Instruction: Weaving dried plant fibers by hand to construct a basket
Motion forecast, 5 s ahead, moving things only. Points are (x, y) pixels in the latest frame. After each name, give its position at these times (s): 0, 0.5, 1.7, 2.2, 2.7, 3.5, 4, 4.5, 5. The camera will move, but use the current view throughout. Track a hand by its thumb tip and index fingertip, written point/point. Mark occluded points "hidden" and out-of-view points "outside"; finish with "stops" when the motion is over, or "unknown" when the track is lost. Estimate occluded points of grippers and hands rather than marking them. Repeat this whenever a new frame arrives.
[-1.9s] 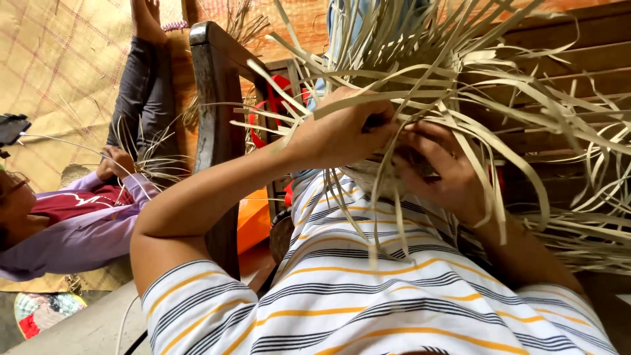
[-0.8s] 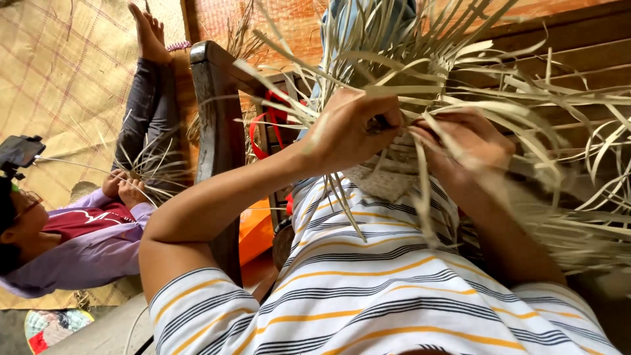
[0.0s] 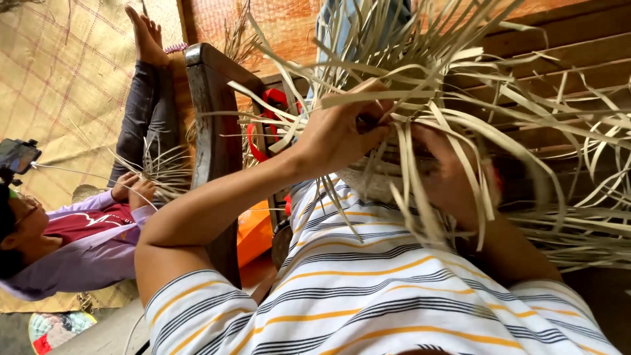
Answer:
partly woven straw basket: (392, 130) (388, 134) (357, 135) (353, 138) (348, 142) (363, 133) stops
left hand: (390, 135)/(382, 121) (392, 136)/(386, 124) (353, 133)/(347, 134) (349, 134)/(343, 137) (348, 140)/(339, 139) (340, 128)/(348, 127) (347, 131)/(350, 117) (353, 134)/(357, 125) (345, 142)/(351, 138)
right hand: (400, 148)/(402, 131) (399, 129)/(406, 125) (364, 150)/(362, 142) (341, 147)/(360, 147) (358, 137)/(368, 136) (440, 122)/(449, 118) (365, 142)/(362, 129) (357, 132)/(358, 130) (358, 136)/(364, 128)

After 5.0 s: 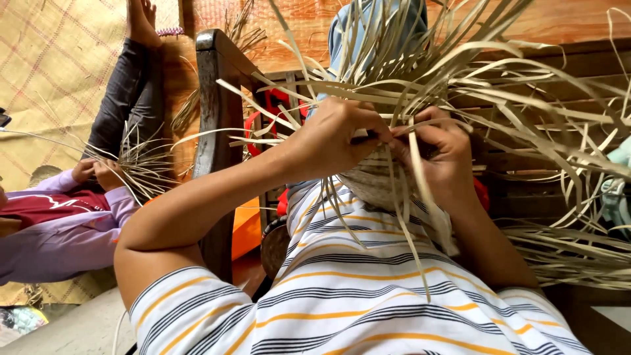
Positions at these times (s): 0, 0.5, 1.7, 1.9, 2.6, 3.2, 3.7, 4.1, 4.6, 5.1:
partly woven straw basket: (390, 142) (395, 137) (408, 135) (411, 134) (414, 131) (415, 126) (416, 129) (415, 131) (414, 131) (396, 135)
left hand: (374, 144)/(382, 141) (387, 142)/(388, 133) (401, 137)/(402, 132) (402, 139)/(400, 133) (414, 138)/(402, 141) (414, 146)/(416, 141) (416, 141)/(412, 136) (408, 141)/(410, 137) (412, 135)/(419, 121) (408, 125)/(415, 96)
right hand: (385, 140)/(391, 133) (397, 132)/(397, 130) (416, 124)/(424, 126) (428, 143)/(423, 145) (432, 161)/(429, 149) (435, 139)/(436, 138) (438, 139)/(445, 119) (420, 146)/(444, 107) (420, 139)/(429, 146) (394, 160)/(390, 154)

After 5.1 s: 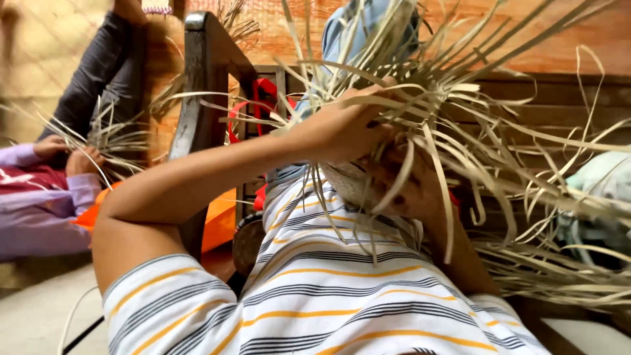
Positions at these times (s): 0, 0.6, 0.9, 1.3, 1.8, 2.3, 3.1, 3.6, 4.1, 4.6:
partly woven straw basket: (380, 140) (360, 148) (363, 151) (377, 146) (370, 155) (359, 153) (366, 153) (368, 153) (362, 154) (362, 160)
left hand: (391, 132)/(400, 103) (293, 74)/(295, 83) (390, 135)/(373, 126) (389, 143)/(380, 142) (405, 158)/(394, 147) (389, 147)/(387, 141) (387, 150)/(385, 149) (393, 155)/(382, 150) (388, 142)/(380, 134) (382, 143)/(376, 137)
right hand: (375, 165)/(372, 158) (369, 175)/(373, 169) (367, 176)/(371, 169) (406, 183)/(412, 172) (418, 154)/(418, 142) (408, 147)/(402, 136) (409, 160)/(414, 147) (404, 164)/(408, 151) (399, 187)/(402, 160) (376, 151)/(378, 137)

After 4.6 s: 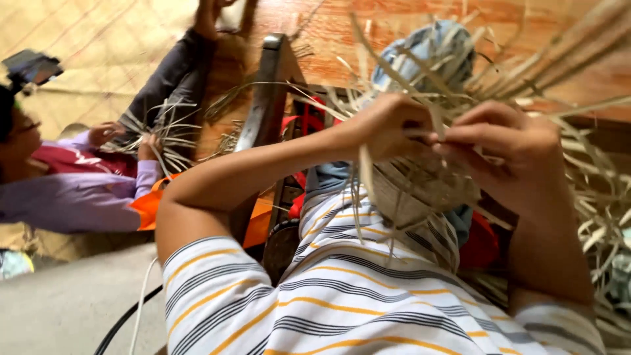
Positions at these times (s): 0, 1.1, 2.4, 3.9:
partly woven straw basket: (416, 163) (423, 156) (420, 153) (435, 156)
left hand: (436, 150)/(430, 145) (423, 141)/(418, 143) (426, 138)/(438, 123) (427, 136)/(435, 129)
right hand: (435, 152)/(439, 138) (428, 151)/(435, 141) (417, 160)/(427, 157) (534, 169)/(503, 162)

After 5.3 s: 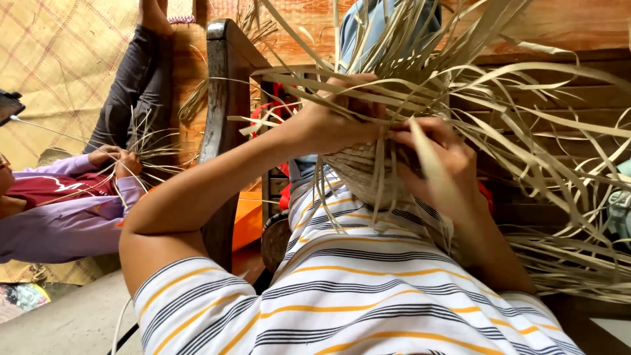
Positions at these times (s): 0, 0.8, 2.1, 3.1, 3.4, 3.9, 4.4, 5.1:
partly woven straw basket: (386, 138) (395, 138) (397, 137) (407, 138) (404, 138) (400, 135) (397, 133) (405, 123)
left hand: (380, 134)/(387, 111) (401, 132)/(423, 89) (402, 133)/(411, 107) (400, 129)/(408, 99) (406, 129)/(412, 97) (401, 126)/(402, 104) (261, 156)/(305, 121) (416, 131)/(394, 135)
right hand: (395, 154)/(397, 139) (405, 125)/(415, 124) (408, 152)/(409, 147) (425, 140)/(433, 124) (410, 152)/(416, 144) (374, 187)/(358, 176) (390, 167)/(381, 174) (365, 190)/(360, 189)

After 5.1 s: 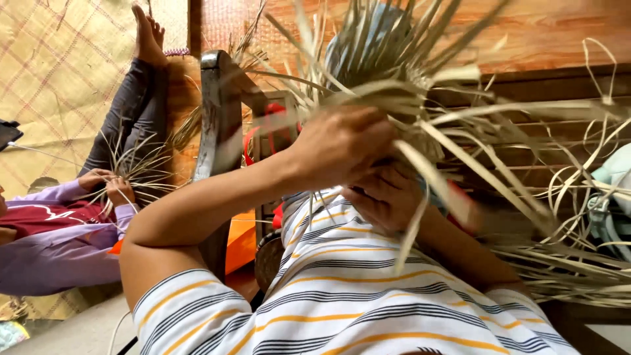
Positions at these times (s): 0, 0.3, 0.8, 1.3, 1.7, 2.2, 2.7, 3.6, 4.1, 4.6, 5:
partly woven straw basket: (385, 133) (379, 120) (376, 113) (367, 155) (365, 147) (364, 157) (368, 154) (368, 151) (373, 146) (383, 140) (387, 143)
left hand: (394, 140)/(375, 145) (378, 144)/(375, 146) (384, 138)/(382, 130) (384, 140)/(378, 141) (393, 136)/(386, 132) (385, 130)/(376, 136) (371, 143)/(361, 145) (371, 145)/(366, 152) (366, 151)/(363, 155) (371, 158)/(362, 157) (372, 148)/(374, 143)
right hand: (352, 197)/(348, 197) (398, 164)/(395, 157) (395, 135)/(403, 121) (398, 184)/(404, 183) (295, 221)/(285, 230) (288, 118)/(270, 109) (378, 154)/(383, 142) (376, 162)/(386, 159) (381, 156)/(387, 156) (386, 152)/(392, 155) (411, 155)/(415, 153)

